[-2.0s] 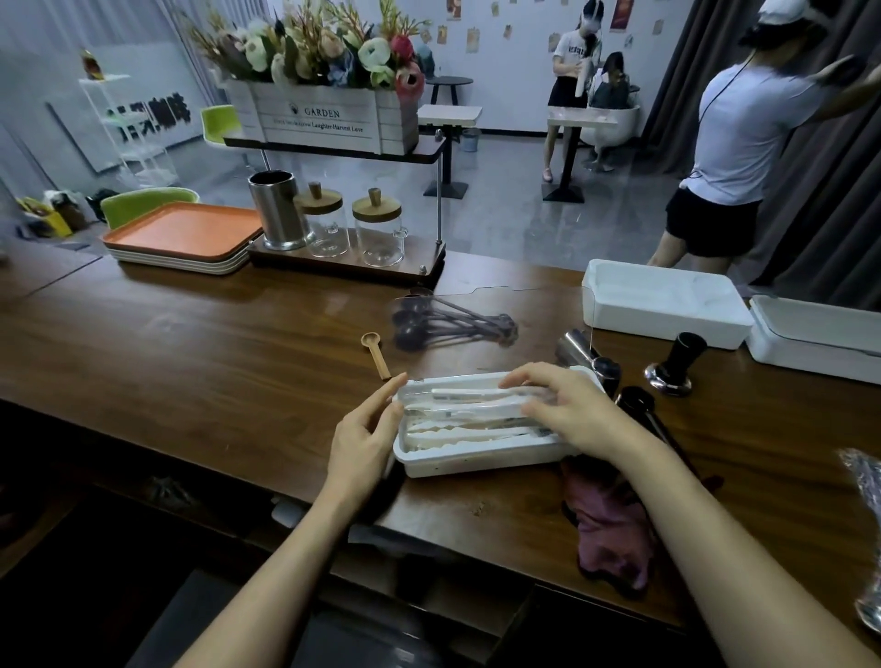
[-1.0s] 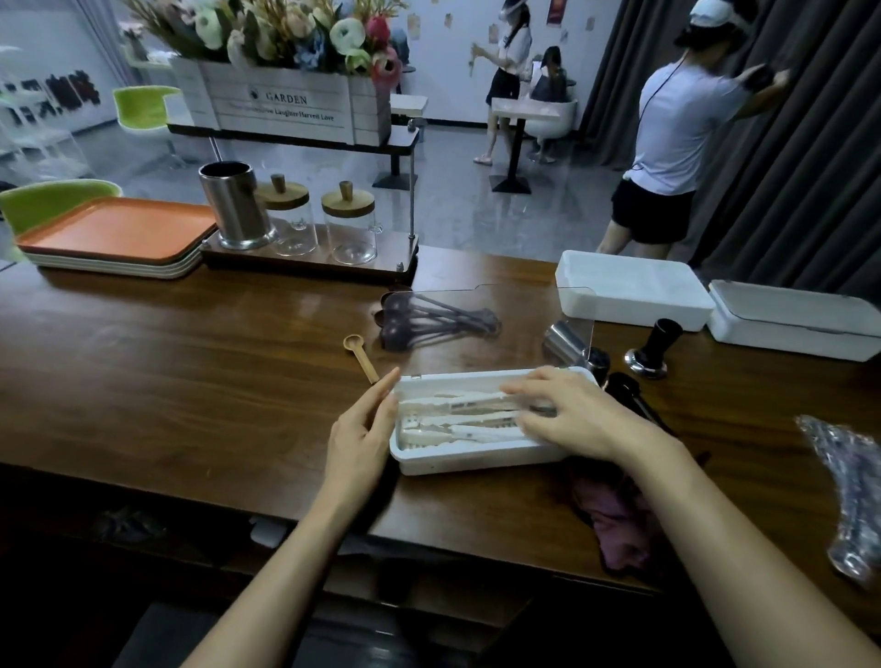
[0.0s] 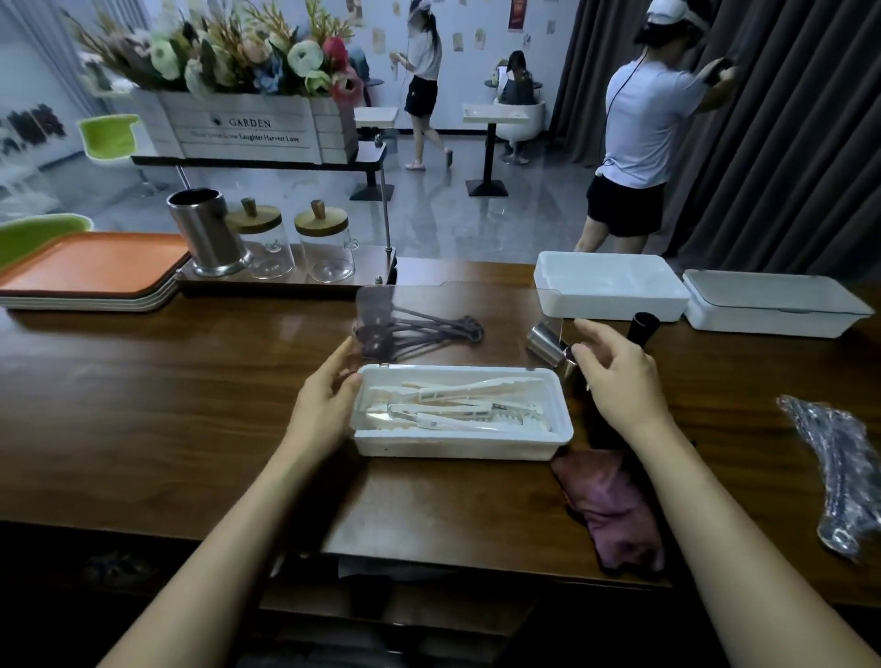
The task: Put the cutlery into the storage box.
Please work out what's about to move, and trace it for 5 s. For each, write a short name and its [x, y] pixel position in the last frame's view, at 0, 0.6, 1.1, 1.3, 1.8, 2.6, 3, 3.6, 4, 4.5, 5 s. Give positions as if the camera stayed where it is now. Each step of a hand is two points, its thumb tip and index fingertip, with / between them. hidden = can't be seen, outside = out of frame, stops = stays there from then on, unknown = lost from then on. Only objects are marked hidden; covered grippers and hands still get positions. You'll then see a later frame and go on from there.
white lidded box of white tongs: [461, 412] [461, 410] [458, 409] [459, 399] [450, 370] [469, 260] [465, 273] [473, 275] stops
white cutlery box with clear lid and drain grid: [774, 303] [774, 303] [774, 303] [774, 303] [774, 303] [774, 303] [774, 303] [774, 303] [774, 303] [772, 300] [818, 323]
left hand: [358, 372]/[351, 333] [342, 354]/[355, 350] [355, 422]/[364, 396] [376, 419]/[368, 382] [373, 391]/[355, 354] [417, 265]/[408, 246] [415, 274]/[409, 260] [480, 251]/[472, 225] [714, 278]/[696, 244] [767, 295]/[736, 268] [778, 322]/[753, 295]
right hand: [579, 345]/[578, 320] [581, 355]/[560, 356] [554, 433]/[547, 404] [543, 422]/[546, 388] [514, 389]/[538, 348] [504, 265]/[526, 246] [502, 277]/[518, 261] [559, 257]/[575, 237] [748, 284]/[760, 269] [851, 304]/[870, 285] outside

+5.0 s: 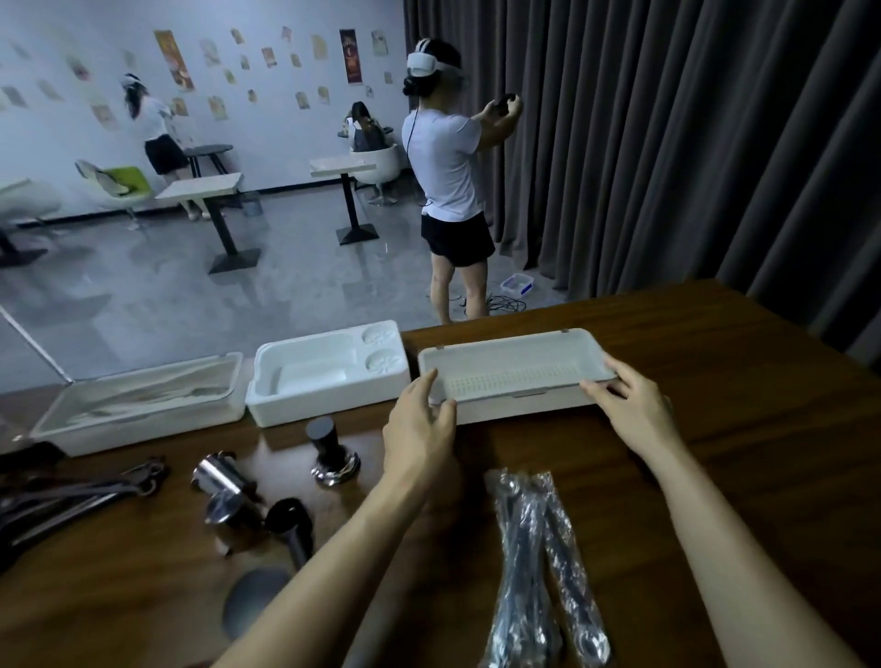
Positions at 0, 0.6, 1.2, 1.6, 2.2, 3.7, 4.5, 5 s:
white cutlery box with clear lid and drain grid: [516, 375] [393, 551] [372, 579] [558, 498] [641, 480] [598, 460] stops
long metal spoon in plastic wrap: hidden hidden hidden hidden hidden [507, 579] [497, 530] [485, 526]
left hand: [450, 398]/[432, 367] outside/[199, 610] outside/[145, 664] [433, 533]/[430, 488] [566, 431]/[532, 384] [530, 520]/[495, 485] [509, 478]/[471, 459] [499, 504]/[473, 483]
right hand: [581, 381]/[603, 355] [458, 626]/[506, 540] outside/[494, 592] [694, 605]/[718, 543] [728, 602]/[764, 590] [659, 539]/[670, 486] [661, 540]/[664, 488] [660, 541]/[662, 491]

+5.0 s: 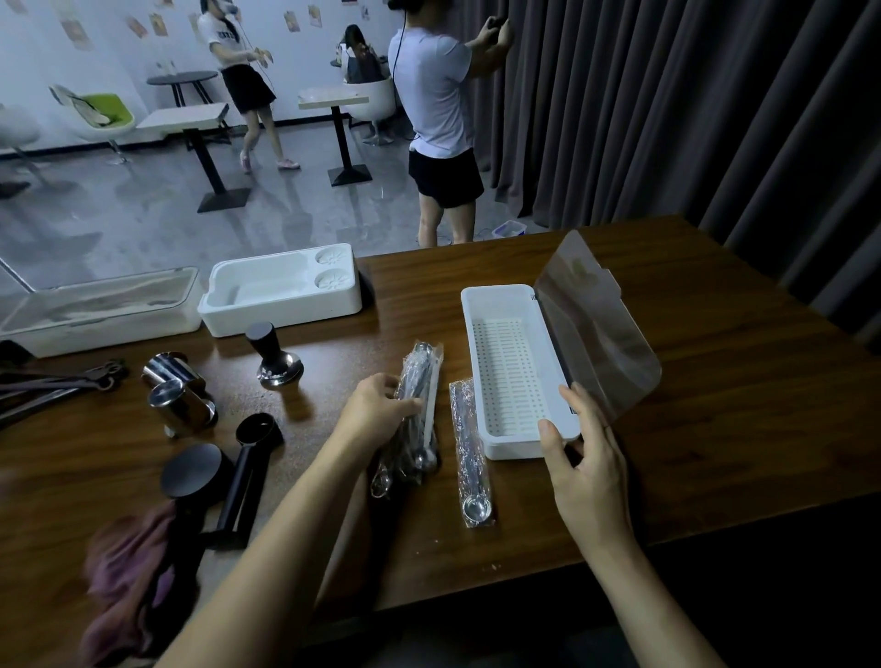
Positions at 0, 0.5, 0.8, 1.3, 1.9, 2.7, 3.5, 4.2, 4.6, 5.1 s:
long metal spoon in plastic wrap: [406, 420] [397, 422] [392, 400] [459, 360] [524, 363] [524, 382] stops
long metal spoon in plastic wrap: hidden hidden [433, 415] [433, 415] [423, 419] [414, 422] [401, 400] [506, 352] [510, 375] [506, 376]
left hand: [422, 403]/[402, 387] [419, 394]/[411, 393] [412, 366]/[393, 347] [482, 328]/[456, 281] [535, 326]/[532, 308] [433, 368]/[428, 352] [393, 401]/[407, 379] [513, 355]/[509, 329] [526, 379]/[509, 352] [429, 369]/[423, 348]

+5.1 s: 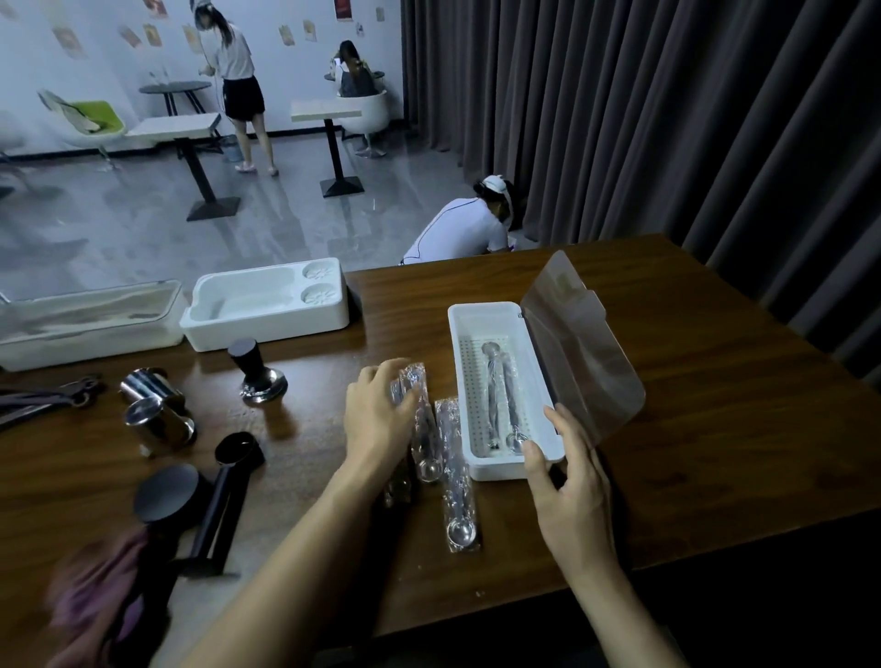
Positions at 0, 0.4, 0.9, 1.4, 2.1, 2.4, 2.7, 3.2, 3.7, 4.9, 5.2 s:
long metal spoon in plastic wrap: [399, 468] [392, 441] [387, 415] [483, 367] [472, 400] stops
long metal spoon in plastic wrap: [424, 427] [424, 427] [424, 427] [424, 427] [424, 427] [402, 419] [383, 410] [406, 385] [489, 369] [503, 380] [503, 380]
long metal spoon in plastic wrap: [456, 474] [456, 474] [456, 474] [456, 474] [456, 474] [456, 474] [456, 474] [456, 474] [456, 474] [454, 480] [438, 468]
left hand: [415, 387]/[409, 365] [402, 429]/[385, 399] [389, 409]/[398, 393] [493, 357]/[488, 336] [425, 368]/[418, 350] [434, 418]/[413, 376] [404, 413]/[414, 384] [423, 382]/[417, 357] [493, 359]/[484, 342] [461, 462]/[436, 403] [447, 451]/[431, 402]

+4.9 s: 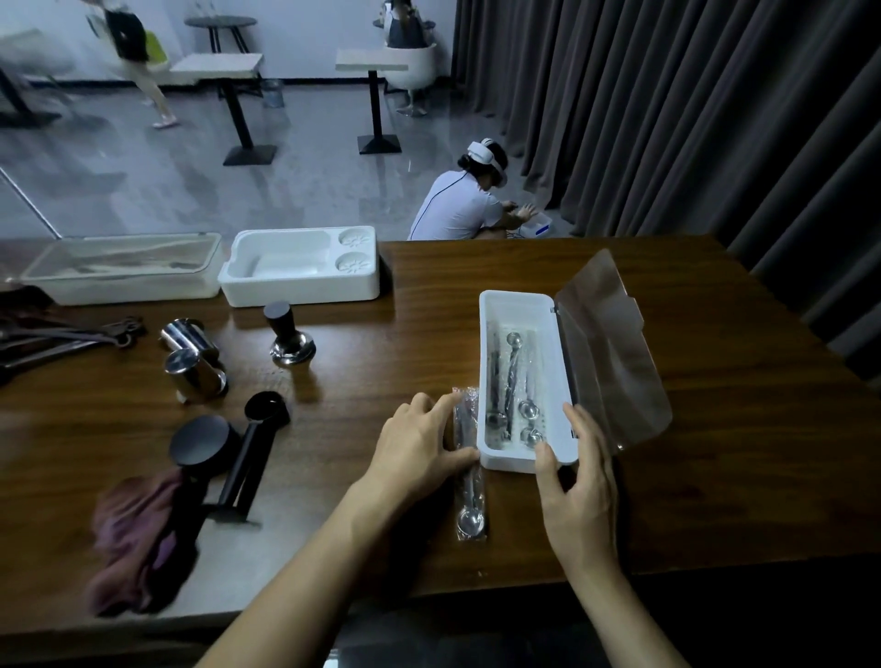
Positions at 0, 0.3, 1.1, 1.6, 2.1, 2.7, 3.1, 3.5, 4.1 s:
white cutlery box with clear lid and drain grid: [524, 380] [526, 380] [525, 382] [528, 383] [528, 384] [526, 384] [521, 384] [510, 386] [483, 392]
long metal spoon in plastic wrap: [469, 464] [456, 451] [439, 426] [519, 366] [519, 396] [525, 388] hidden hidden hidden
left hand: [477, 448]/[458, 387] [464, 435]/[454, 386] [442, 419]/[449, 389] [522, 359]/[523, 323] [513, 379]/[516, 346] [530, 394]/[527, 375] [535, 403]/[526, 370] [537, 413]/[513, 390] [468, 395]/[463, 358]
right hand: [545, 445]/[565, 407] [545, 447]/[567, 406] [545, 444]/[570, 404] [545, 441]/[575, 402] [547, 445]/[576, 402] [545, 444]/[572, 401] [543, 442]/[574, 396] [551, 442]/[593, 393] [552, 430]/[616, 378]

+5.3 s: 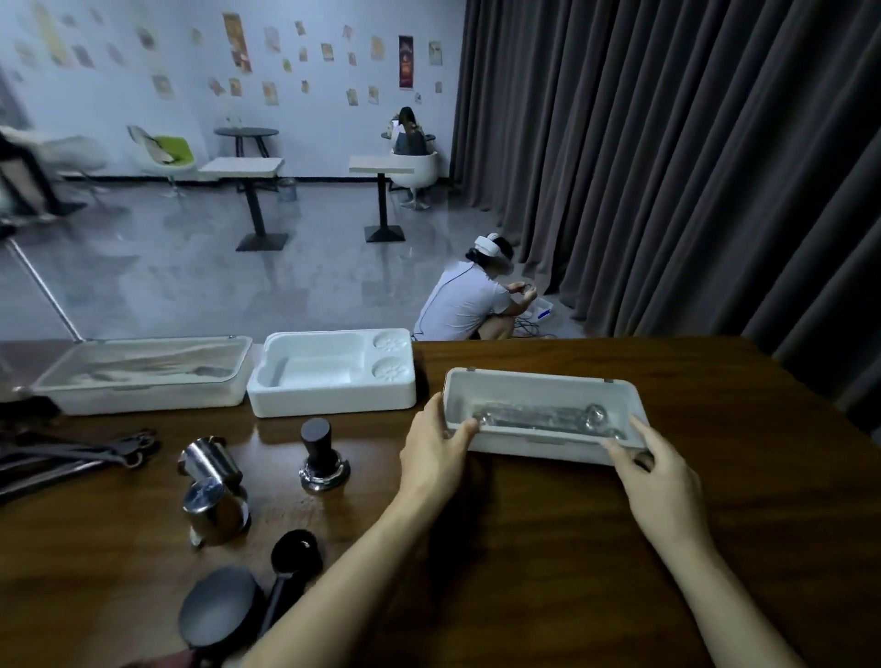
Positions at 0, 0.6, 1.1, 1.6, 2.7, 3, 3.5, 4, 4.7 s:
white cutlery box with clear lid and drain grid: [545, 416] [522, 363] stops
white tray with two round recesses: [332, 372] [332, 372] [332, 372] [333, 370] [403, 500] [447, 632] [414, 636] [379, 632] [378, 628]
left hand: [475, 415]/[454, 389] [469, 370]/[446, 349] [320, 344]/[293, 319] [305, 386]/[278, 362] [326, 543]/[287, 501] outside/[322, 618] outside/[275, 617] outside/[265, 598] outside/[254, 603]
right hand: [606, 440]/[627, 413] [569, 373]/[581, 356] [427, 354]/[422, 334] [372, 384]/[400, 356] [486, 519]/[525, 444] [540, 658]/[566, 560] outside/[529, 580] [362, 512]/[382, 458] [305, 455]/[324, 457]

